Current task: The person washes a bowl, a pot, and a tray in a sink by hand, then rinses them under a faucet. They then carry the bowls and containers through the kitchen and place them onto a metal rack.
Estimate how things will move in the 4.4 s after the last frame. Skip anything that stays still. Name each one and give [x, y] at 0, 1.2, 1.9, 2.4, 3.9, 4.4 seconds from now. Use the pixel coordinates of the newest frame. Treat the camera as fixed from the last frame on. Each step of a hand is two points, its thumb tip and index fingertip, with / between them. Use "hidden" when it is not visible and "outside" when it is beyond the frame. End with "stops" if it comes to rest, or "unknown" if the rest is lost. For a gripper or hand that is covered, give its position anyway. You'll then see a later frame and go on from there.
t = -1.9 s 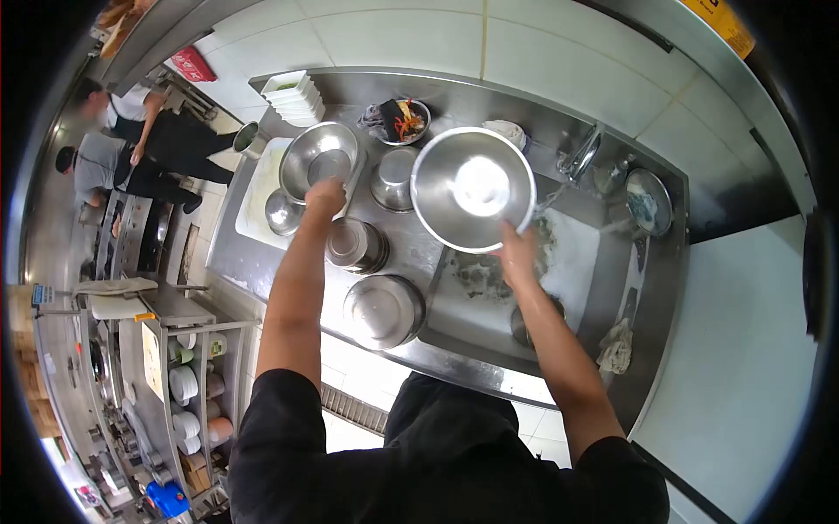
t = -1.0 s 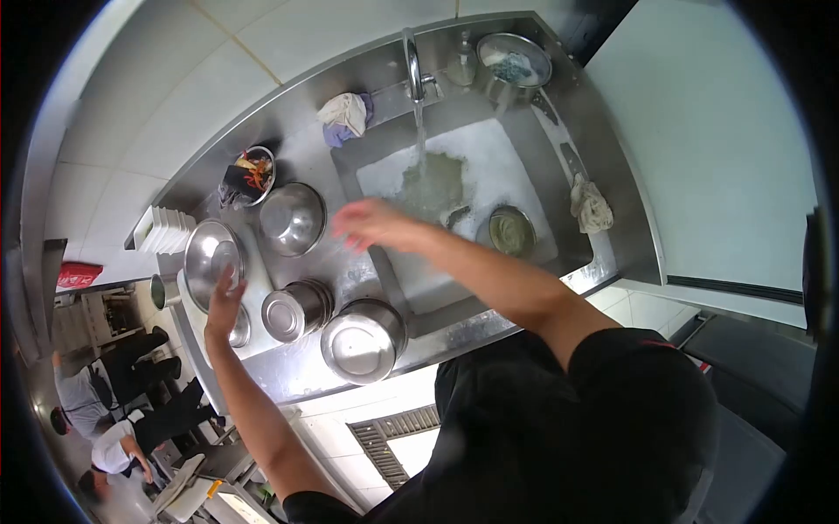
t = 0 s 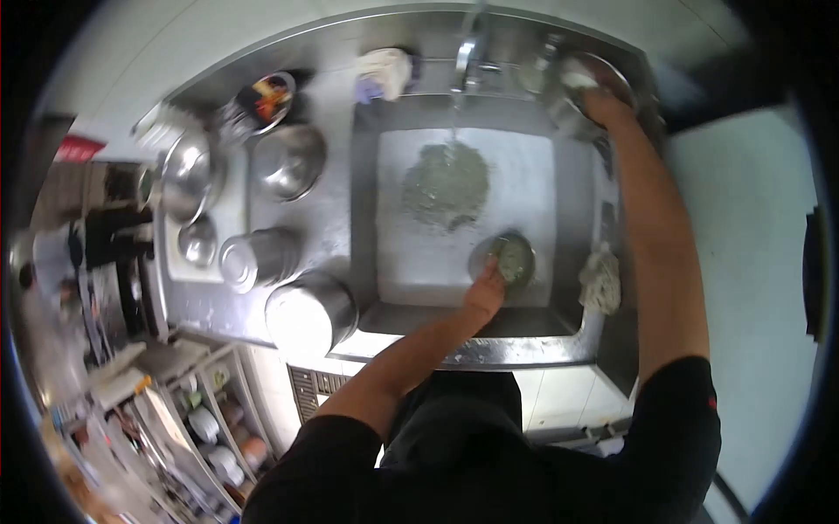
deep steel pot: [505, 261] [478, 241] [438, 169] [433, 161] [439, 144] [417, 138]
soapy blue sponge: [581, 81] [486, 183] [483, 192] hidden [458, 156] [432, 146]
left hand: [493, 291]/[495, 282] [470, 254]/[479, 234] [414, 174]/[436, 166] [400, 156]/[416, 151] [402, 153]/[390, 136] [384, 154]/[364, 140]
right hand: [585, 96]/[583, 91] [484, 189]/[480, 169] [453, 201]/[490, 173] [478, 127]/[467, 127] [457, 177]/[448, 167] [435, 179]/[425, 161]

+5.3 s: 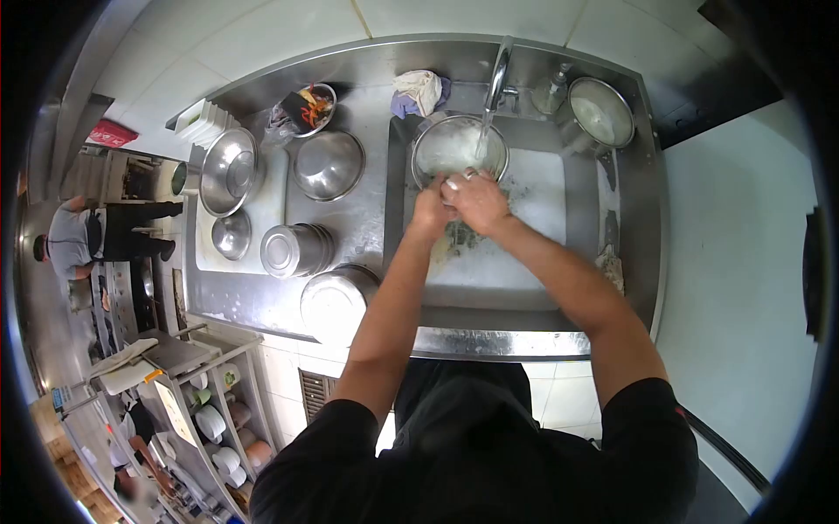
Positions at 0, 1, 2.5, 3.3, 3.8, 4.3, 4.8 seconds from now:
deep steel pot: [459, 151] [437, 122] [425, 143] [434, 143] [429, 134] [434, 132] [452, 123]
soapy blue sponge: [455, 183] [457, 142] [458, 144] [435, 168] [442, 149] [449, 138] [452, 149]
left hand: [435, 170]/[435, 170] [419, 152]/[395, 136] [407, 178]/[400, 161] [409, 168]/[407, 166] [406, 169]/[392, 152] [424, 163]/[403, 150] [431, 155]/[413, 142]
right hand: [460, 197]/[452, 189] [453, 161]/[450, 143] [452, 176]/[443, 159] [448, 191]/[443, 187] [444, 177]/[438, 160] [461, 174]/[449, 158] [471, 174]/[464, 162]

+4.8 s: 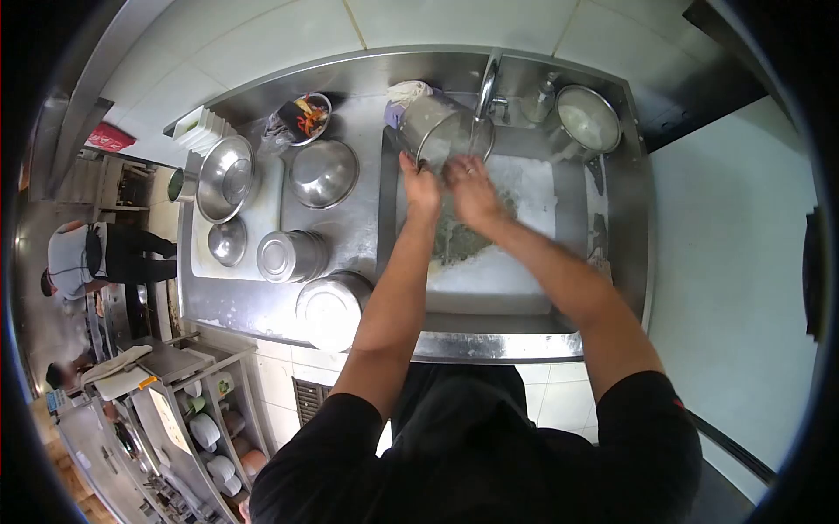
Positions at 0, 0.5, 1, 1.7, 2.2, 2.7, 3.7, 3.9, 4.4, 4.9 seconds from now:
deep steel pot: [443, 132] [439, 148] [451, 157] [446, 159] [451, 179] [452, 170] [451, 185] [461, 196] [453, 216] [462, 234]
soapy blue sponge: [443, 157] [456, 163] [446, 180] [441, 186] [446, 207] hidden hidden hidden hidden hidden
left hand: [422, 163]/[405, 151] [420, 170]/[403, 158] [419, 178]/[402, 164] [412, 178]/[403, 167] [417, 188]/[412, 183] [422, 180]/[420, 175] [426, 175]/[395, 166] [431, 192]/[411, 189] [425, 211]/[420, 204] [437, 222]/[427, 208]
right hand: [462, 181]/[454, 170] [469, 189]/[458, 177] [447, 211]/[445, 196] [447, 213]/[443, 198] [455, 227]/[449, 210] [430, 212]/[428, 194] [456, 228]/[451, 225] [432, 231]/[435, 218] [486, 219]/[479, 211] [453, 246]/[454, 245]

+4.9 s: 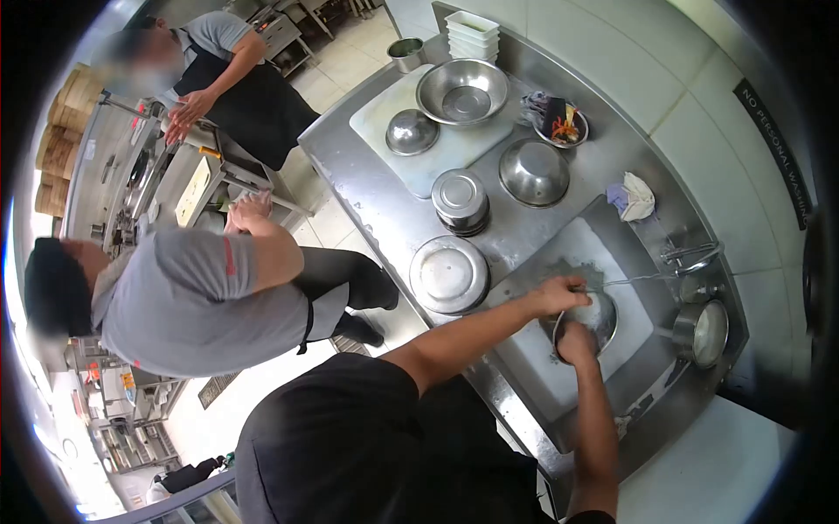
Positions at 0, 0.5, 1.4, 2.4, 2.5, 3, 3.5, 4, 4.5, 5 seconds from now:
deep steel pot: [585, 322] [582, 318] [585, 321] [650, 298] [635, 288] [638, 293] [636, 287] [634, 264] [604, 297] [534, 246]
left hand: [588, 302]/[582, 281] [576, 299]/[572, 287] [587, 311]/[599, 322] [657, 274]/[655, 262] [656, 280]/[658, 267] [630, 249]/[628, 264] [631, 263]/[619, 268] [630, 240]/[646, 230] [593, 271]/[608, 274] [518, 226]/[509, 225]
right hand: [569, 323]/[568, 321] [564, 308]/[555, 308] [619, 305]/[608, 298] [635, 281]/[636, 278] [646, 271]/[641, 265] [647, 308]/[640, 292] [617, 297]/[624, 303] [652, 269]/[656, 269] [623, 318]/[644, 309] [579, 326]/[581, 320]

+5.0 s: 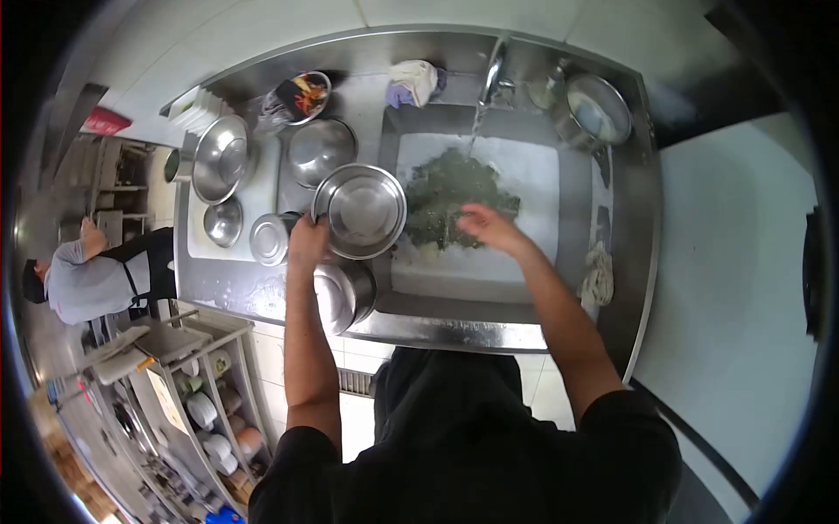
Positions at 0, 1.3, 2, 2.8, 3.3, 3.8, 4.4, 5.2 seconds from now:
deep steel pot: [358, 211] [338, 223] stops
soapy blue sponge: [593, 117] [593, 117] [583, 102] [533, 150] [537, 235] [472, 237] [490, 205] [537, 217]
rectangular steel tray: hidden [502, 229] [469, 200] [502, 204] [483, 228] [483, 202] [480, 205] [519, 221]
left hand: [327, 214]/[326, 218] [520, 264]/[516, 261] [459, 202]/[466, 212] [490, 215]/[489, 221] [436, 211]/[453, 212] [438, 198]/[454, 197] [438, 205]/[447, 201] [497, 214]/[482, 200]
right hand: [462, 225]/[465, 216] [512, 232]/[519, 241] [589, 102]/[591, 96] [535, 155]/[535, 144] [548, 230]/[541, 232] [479, 252]/[484, 231] [496, 213]/[512, 194] [519, 212]/[516, 209]

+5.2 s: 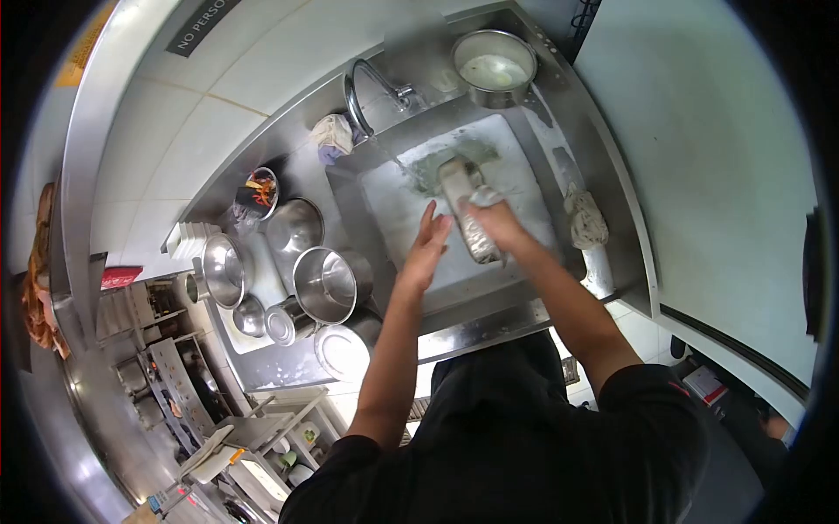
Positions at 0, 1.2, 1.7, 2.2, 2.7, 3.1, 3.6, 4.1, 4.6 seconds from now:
soapy blue sponge: [485, 198] [496, 226] [478, 197] [408, 234] [455, 259] [426, 242] [466, 66] stops
rectangular steel tray: [469, 211] [458, 242] [475, 241] [474, 244] [452, 229] [448, 220] [415, 205] [441, 168] [413, 192]
left hand: [439, 218]/[430, 208] [419, 243]/[393, 221] [431, 251]/[410, 229] [421, 260]/[412, 230] [415, 266]/[395, 226] [413, 244]/[382, 207] [377, 248]/[361, 226] [404, 200]/[419, 197] [351, 213]/[350, 208]
right hand: [461, 204]/[465, 200] [508, 233]/[499, 225] [479, 192]/[484, 183] [412, 233]/[407, 229] [461, 261]/[458, 251] [432, 238]/[429, 223] [454, 111]/[464, 85] [483, 142]/[475, 107] [477, 184]/[478, 178]

